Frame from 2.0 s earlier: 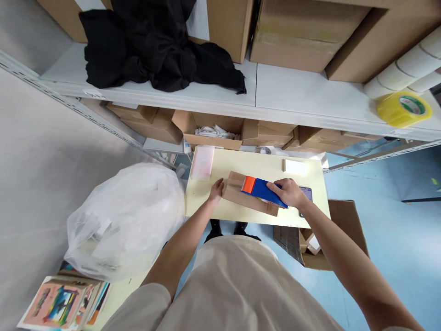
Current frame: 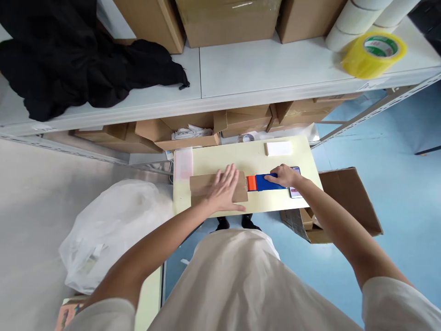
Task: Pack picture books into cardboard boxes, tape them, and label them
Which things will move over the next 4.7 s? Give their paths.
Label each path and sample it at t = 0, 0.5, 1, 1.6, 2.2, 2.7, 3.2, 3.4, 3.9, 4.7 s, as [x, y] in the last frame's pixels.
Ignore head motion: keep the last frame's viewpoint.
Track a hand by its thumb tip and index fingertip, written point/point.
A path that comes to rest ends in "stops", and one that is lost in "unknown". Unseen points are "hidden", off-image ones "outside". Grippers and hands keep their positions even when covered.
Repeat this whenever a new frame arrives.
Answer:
small brown cardboard box: [218, 188] [220, 188] [216, 190] [220, 192] [218, 191] [224, 190] [226, 192] [226, 192] [225, 189] [229, 188]
blue and orange tape dispenser: [266, 182] [290, 182] [283, 186] [273, 187] [260, 197] stops
left hand: [242, 209]/[238, 172] [254, 205]/[253, 173] [252, 206]/[251, 187] [224, 182]/[219, 165] [199, 206]/[199, 185] [197, 182]/[204, 181] [204, 205]/[195, 187] [209, 222]/[200, 198] [200, 200]/[199, 199] [199, 193]/[195, 187]
right hand: [263, 178]/[275, 184] [282, 180]/[290, 185] [255, 183]/[258, 182] [270, 195]/[269, 189] [239, 203]/[243, 182] [245, 172]/[245, 175] [251, 194]/[255, 178] [250, 216]/[255, 191] [254, 194]/[253, 188] [259, 187]/[256, 183]

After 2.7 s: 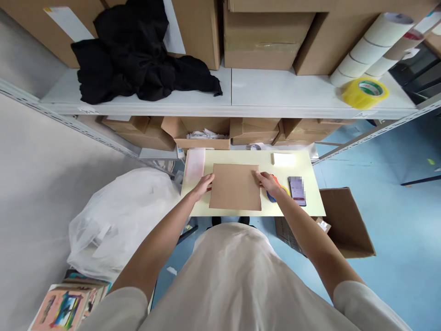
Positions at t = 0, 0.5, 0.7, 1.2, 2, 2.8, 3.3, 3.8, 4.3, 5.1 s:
left hand: [214, 175]/[218, 177] [216, 199]/[207, 183] [217, 217]/[210, 194] [214, 192]/[212, 192] [214, 187]/[209, 182] [221, 200]/[213, 189] [221, 201]/[212, 187] [215, 195]/[217, 181] [214, 190]/[217, 174] [230, 199]/[215, 175]
right hand: [256, 173]/[255, 177] [260, 193]/[263, 180] [256, 215]/[262, 193] [264, 193]/[263, 188] [268, 187]/[265, 184] [271, 187]/[267, 188] [271, 187]/[271, 178] [256, 198]/[243, 194] [253, 197]/[241, 190] [243, 161]/[249, 165]

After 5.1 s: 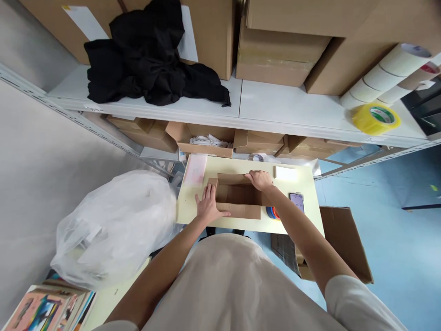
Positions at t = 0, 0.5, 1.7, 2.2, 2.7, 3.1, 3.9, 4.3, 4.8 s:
pink wrapped picture book pack: [196, 170] [196, 170] [193, 169] [195, 169] [193, 171] [187, 171] [244, 192] [241, 201] [236, 197]
left hand: [228, 211]/[214, 185] [228, 215]/[213, 188] [189, 180]/[186, 178] [192, 176]/[187, 175] [192, 184]/[190, 179] [176, 186]/[180, 178] [221, 191]/[230, 186] [224, 197]/[230, 190] [206, 203]/[195, 192]
right hand: [245, 173]/[250, 177] [245, 173]/[247, 176] [246, 212]/[267, 197] [244, 211]/[266, 196] unknown

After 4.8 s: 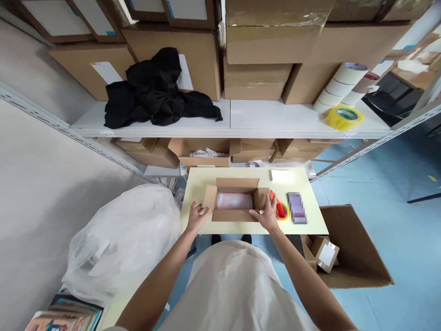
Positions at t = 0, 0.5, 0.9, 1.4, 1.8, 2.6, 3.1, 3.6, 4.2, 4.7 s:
left hand: [208, 208]/[197, 199] [212, 211]/[209, 199] [222, 230]/[220, 201] [211, 214]/[224, 205] [217, 218]/[221, 208] [217, 201]/[209, 199] [226, 211]/[225, 199] [218, 203]/[217, 190] [220, 205]/[207, 190] [225, 206]/[218, 191]
right hand: [250, 210]/[267, 194] [263, 206]/[264, 194] [255, 213]/[252, 200] [266, 217]/[249, 202] [254, 219]/[249, 204] [252, 200]/[259, 188] [253, 201]/[257, 190] [255, 189]/[248, 178] [252, 202]/[245, 196] [247, 208]/[249, 195]

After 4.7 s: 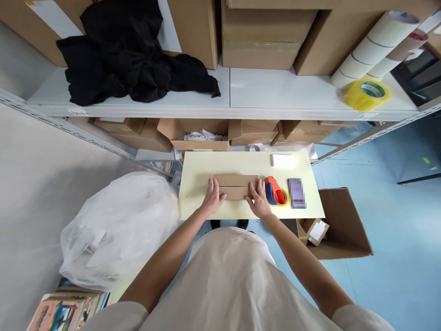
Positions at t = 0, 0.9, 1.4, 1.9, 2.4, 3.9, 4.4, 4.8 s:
small brown cardboard box: [235, 188] [237, 187] [237, 188] [237, 196] stops
blue and orange tape dispenser: [276, 192] [277, 189] [277, 185] [244, 186] [247, 188] [240, 193] stops
left hand: [225, 195]/[217, 179] [232, 200]/[235, 186] [232, 201]/[236, 186] [231, 208]/[236, 194] [225, 185]/[228, 182] [209, 192]/[209, 196] [213, 195]/[210, 191] [212, 196]/[216, 191]
right hand: [248, 197]/[250, 183] [271, 195]/[274, 190] [278, 190]/[278, 193] [253, 176]/[263, 185] [254, 178]/[264, 187] [245, 185]/[257, 193] stops

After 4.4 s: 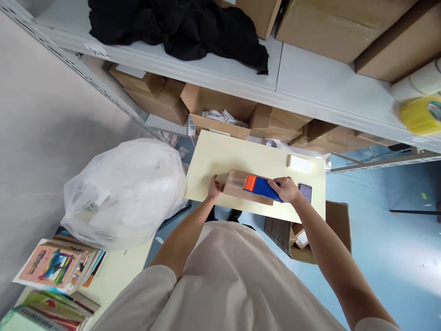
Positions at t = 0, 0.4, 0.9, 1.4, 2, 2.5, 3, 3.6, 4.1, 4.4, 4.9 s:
small brown cardboard box: [248, 189] [249, 189] [257, 190] [254, 187] [258, 187] [259, 186] [255, 187] [260, 187] [256, 188] [255, 188] [248, 184]
blue and orange tape dispenser: [263, 188] [263, 187] [262, 187] [292, 196] [292, 197] [299, 201] [295, 197] [290, 192] stops
left hand: [223, 182]/[220, 177] [225, 183]/[228, 179] [240, 207]/[244, 169] [239, 204]/[244, 170] [279, 215]/[278, 183] [278, 215]/[279, 183] [272, 213]/[278, 195] [264, 189]/[260, 170] unknown
right hand: [268, 181]/[278, 192] [268, 181]/[277, 192] [267, 181]/[274, 193] [293, 190]/[302, 200] [299, 191]/[302, 202] [307, 195]/[309, 204] [293, 191]/[294, 194] [291, 201]/[291, 200] [277, 208]/[287, 190] [267, 205]/[276, 188] [272, 183]/[271, 182]

